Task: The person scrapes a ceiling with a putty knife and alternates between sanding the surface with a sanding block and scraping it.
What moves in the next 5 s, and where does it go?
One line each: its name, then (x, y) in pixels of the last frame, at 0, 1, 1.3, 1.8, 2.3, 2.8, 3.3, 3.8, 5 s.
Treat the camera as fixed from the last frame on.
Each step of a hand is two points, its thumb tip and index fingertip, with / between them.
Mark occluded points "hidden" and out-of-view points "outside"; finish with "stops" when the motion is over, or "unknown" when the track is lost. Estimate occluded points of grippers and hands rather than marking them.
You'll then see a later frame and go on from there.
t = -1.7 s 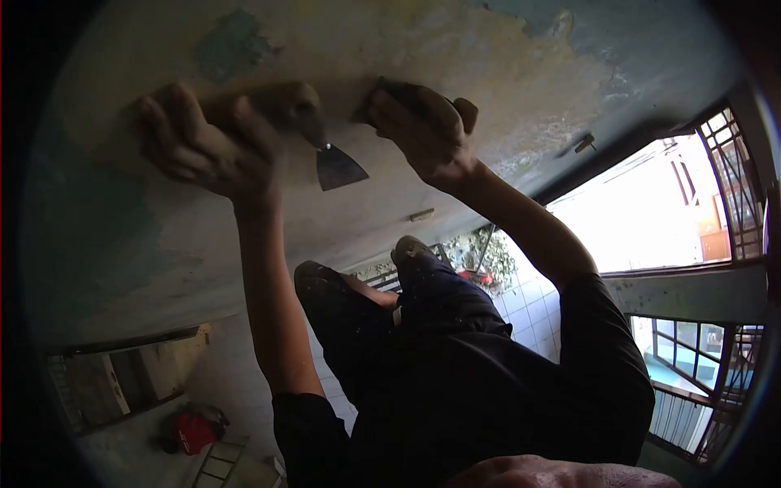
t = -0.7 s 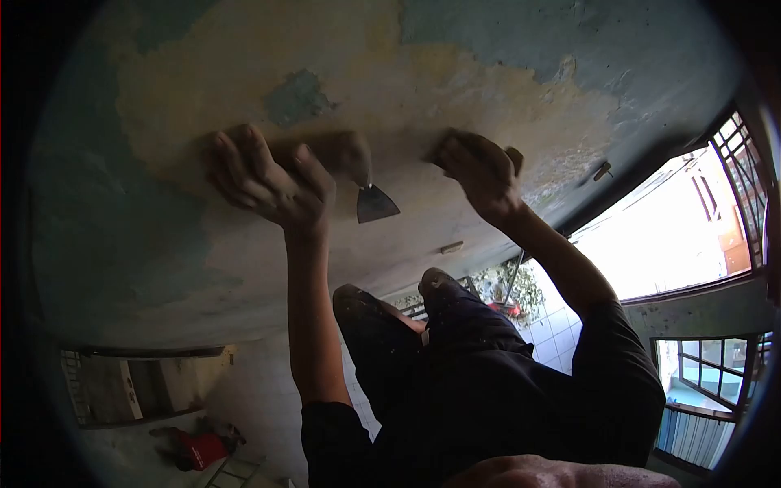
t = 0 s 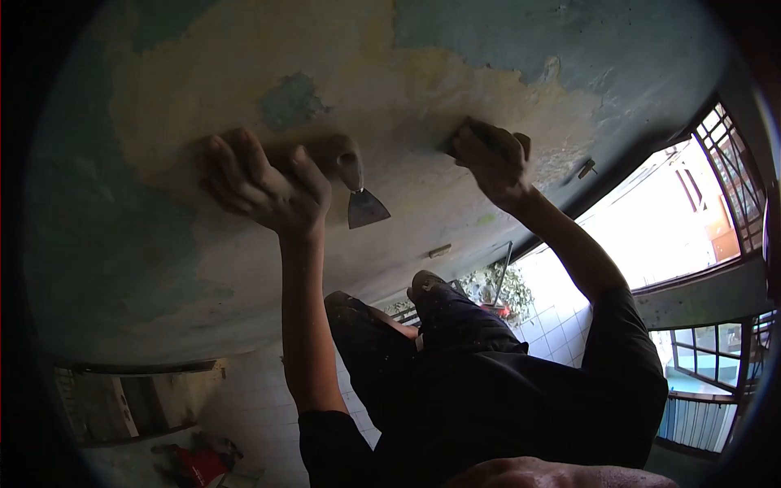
dark sanding block: (476, 137) (452, 122) (469, 124) (477, 129) (486, 117) (444, 172) (476, 127) (447, 161) (441, 173)
right hand: (456, 158)/(453, 141) (442, 148)/(432, 126) (450, 153)/(443, 131) (460, 155)/(454, 133) (456, 144)/(455, 124) (439, 180)/(436, 168) (444, 161)/(442, 146) (433, 177)/(432, 161) (424, 191)/(434, 167)

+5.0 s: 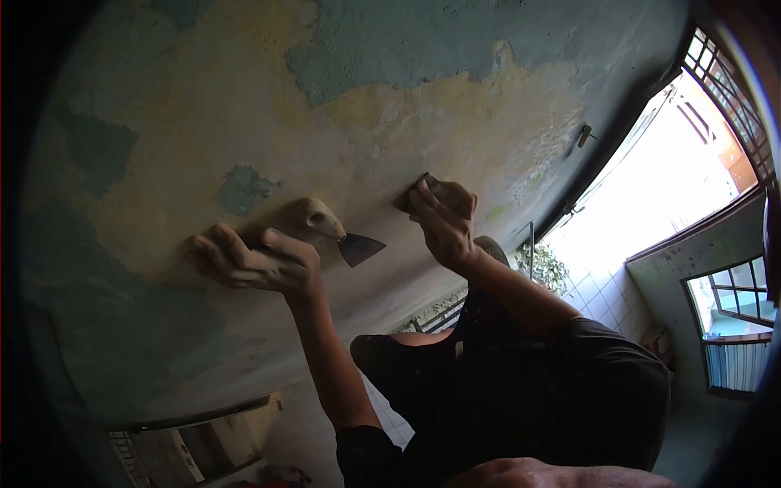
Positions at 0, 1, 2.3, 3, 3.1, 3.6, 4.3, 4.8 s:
dark sanding block: (421, 194) (419, 178) (394, 178) (403, 214) (418, 234) (418, 300) (406, 323) (414, 328)
left hand: (264, 232)/(214, 224) (253, 246)/(206, 233) (257, 245)/(211, 230) (254, 250)/(212, 231) (270, 260)/(228, 240) (425, 293)/(410, 284) (398, 315)/(391, 307) (394, 315)/(384, 310)
right hand: (410, 215)/(411, 191) (406, 199)/(408, 173) (387, 214)/(383, 192) (403, 236)/(399, 218) (418, 261)/(412, 240) (430, 283)/(419, 285) (358, 256)/(365, 220) (315, 241)/(329, 218)

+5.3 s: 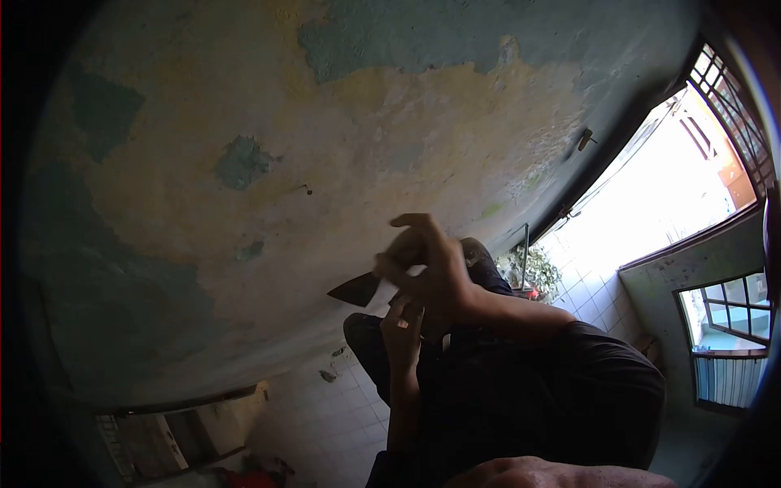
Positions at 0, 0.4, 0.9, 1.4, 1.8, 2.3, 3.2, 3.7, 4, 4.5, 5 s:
metal putty knife with pale handle: (376, 277) (439, 291) (427, 294) (446, 272) (447, 251) (441, 239) (425, 236) (420, 238) (419, 238) (418, 234) (443, 213)
dark sanding block: (421, 320) (442, 315) (442, 319) (435, 308) (405, 293) (452, 318) (456, 308) (455, 307) (452, 303) (450, 300) (465, 292)
left hand: (420, 303)/(418, 294) (424, 299)/(428, 291) (431, 300)/(433, 302) (428, 296)/(427, 287) (408, 292)/(408, 280) (451, 298)/(441, 292) (447, 281)/(440, 274) (434, 275)/(437, 272) (431, 273)/(432, 264) (428, 267)/(431, 259) (450, 256)/(446, 241)
right hand: (382, 263)/(395, 229) (464, 292)/(469, 288) (458, 306)/(460, 302) (460, 288)/(454, 284) (452, 257)/(446, 259) (439, 236)/(436, 245) (425, 197)/(417, 206) (422, 195)/(414, 206) (420, 195)/(413, 205) (419, 189)/(410, 198) (453, 169)/(441, 182)

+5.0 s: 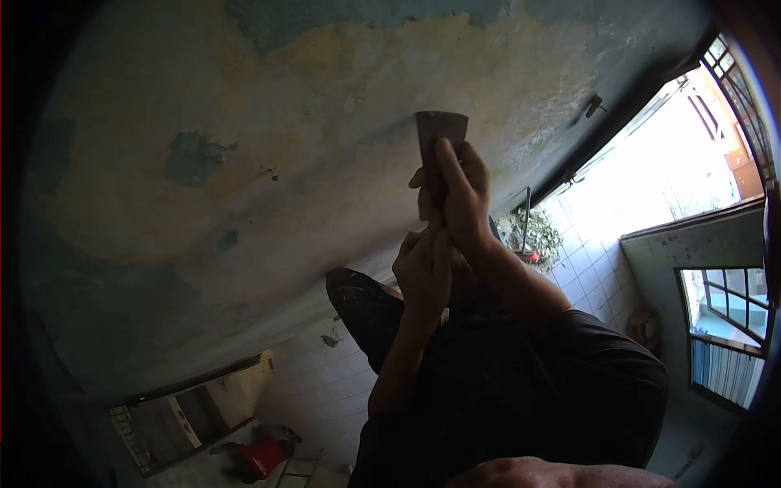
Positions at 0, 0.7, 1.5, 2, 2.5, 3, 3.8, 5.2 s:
metal putty knife with pale handle: (436, 187) (415, 213) (412, 212) (432, 170) (414, 211) (411, 209) (416, 205) (410, 204)
dark sanding block: (460, 274) (446, 294) (441, 290) (454, 270) (448, 295) (445, 293) (449, 289) (435, 288)
left hand: (444, 235)/(439, 217) (422, 256)/(424, 248) (420, 249)/(423, 246) (433, 219)/(434, 211) (424, 253)/(424, 241) (418, 251)/(419, 240) (423, 244)/(424, 235) (416, 242)/(413, 239)
right hand: (446, 140)/(433, 153) (421, 166)/(409, 177) (419, 163)/(410, 175) (446, 116)/(433, 133) (422, 162)/(411, 176) (418, 162)/(407, 174) (421, 156)/(411, 169) (416, 151)/(405, 164)

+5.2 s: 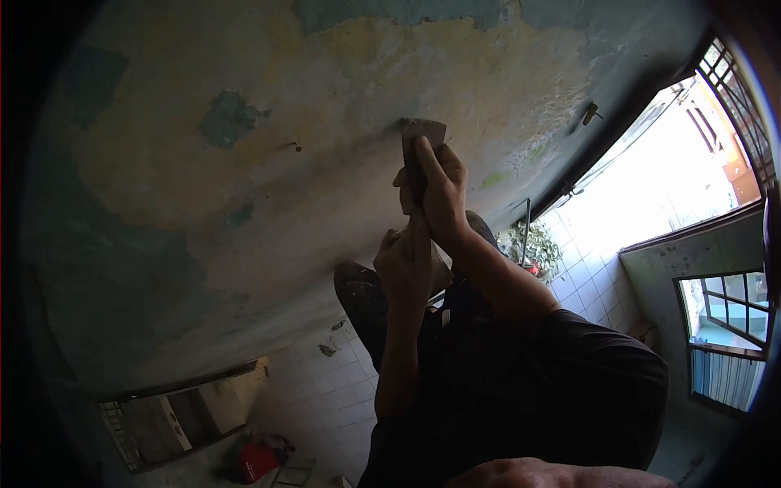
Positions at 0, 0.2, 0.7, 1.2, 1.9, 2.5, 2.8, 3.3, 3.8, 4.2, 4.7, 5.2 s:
metal putty knife with pale handle: (417, 189) (435, 187) (417, 198) (417, 192) (434, 178) (412, 194) (413, 189) (399, 186) (427, 193) (402, 199) (393, 197) (380, 187)
dark sanding block: (439, 273) (447, 276) (448, 281) (445, 268) (454, 263) (448, 270) (446, 264) (413, 276) (454, 271) (442, 277) (423, 267) (383, 275)
left hand: (422, 227)/(419, 226) (428, 229)/(424, 223) (421, 234)/(425, 229) (424, 224)/(423, 225) (439, 222)/(436, 212) (423, 231)/(427, 230) (425, 225)/(427, 230) (397, 230)/(392, 241) (437, 233)/(437, 227) (414, 235)/(421, 236) (404, 235)/(405, 231) (370, 228)/(368, 247)
right hand: (425, 138)/(414, 152) (448, 140)/(434, 157) (423, 148)/(414, 163) (422, 139)/(414, 158) (449, 127)/(436, 144) (413, 146)/(406, 164) (412, 140)/(407, 157) (408, 139)/(396, 160) (428, 139)/(430, 151) (400, 149)/(394, 161) (394, 144)/(388, 161) (393, 136)/(376, 157)

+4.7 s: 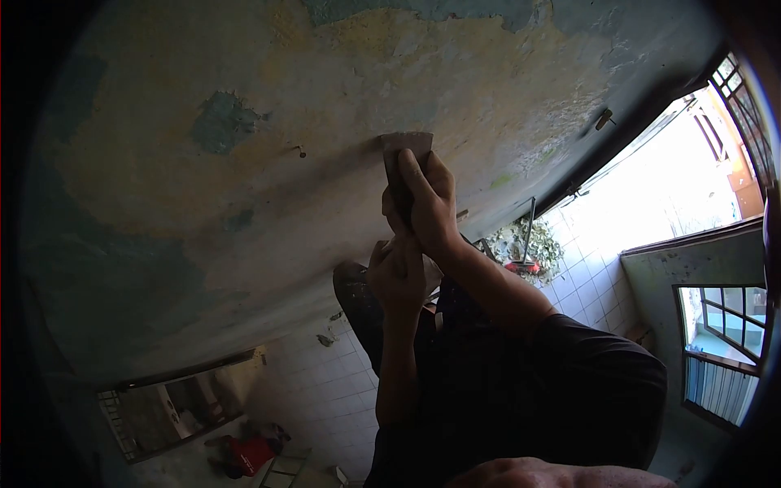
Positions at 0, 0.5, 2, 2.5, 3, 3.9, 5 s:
metal putty knife with pale handle: (404, 204) (391, 193) (435, 188) (479, 163) (457, 186) (460, 183) (457, 180)
dark sanding block: (431, 276) (390, 284) (468, 259) (485, 259) (484, 267) (487, 264) (486, 260)
left hand: (413, 242)/(413, 237) (378, 235)/(375, 254) (444, 218)/(450, 237) (482, 211)/(474, 214) (462, 221)/(468, 241) (462, 218)/(470, 245) (463, 216)/(467, 237)
right hand: (408, 149)/(401, 166) (407, 141)/(388, 162) (440, 135)/(426, 147) (504, 106)/(490, 124) (465, 132)/(453, 147) (466, 131)/(456, 144) (463, 126)/(453, 139)

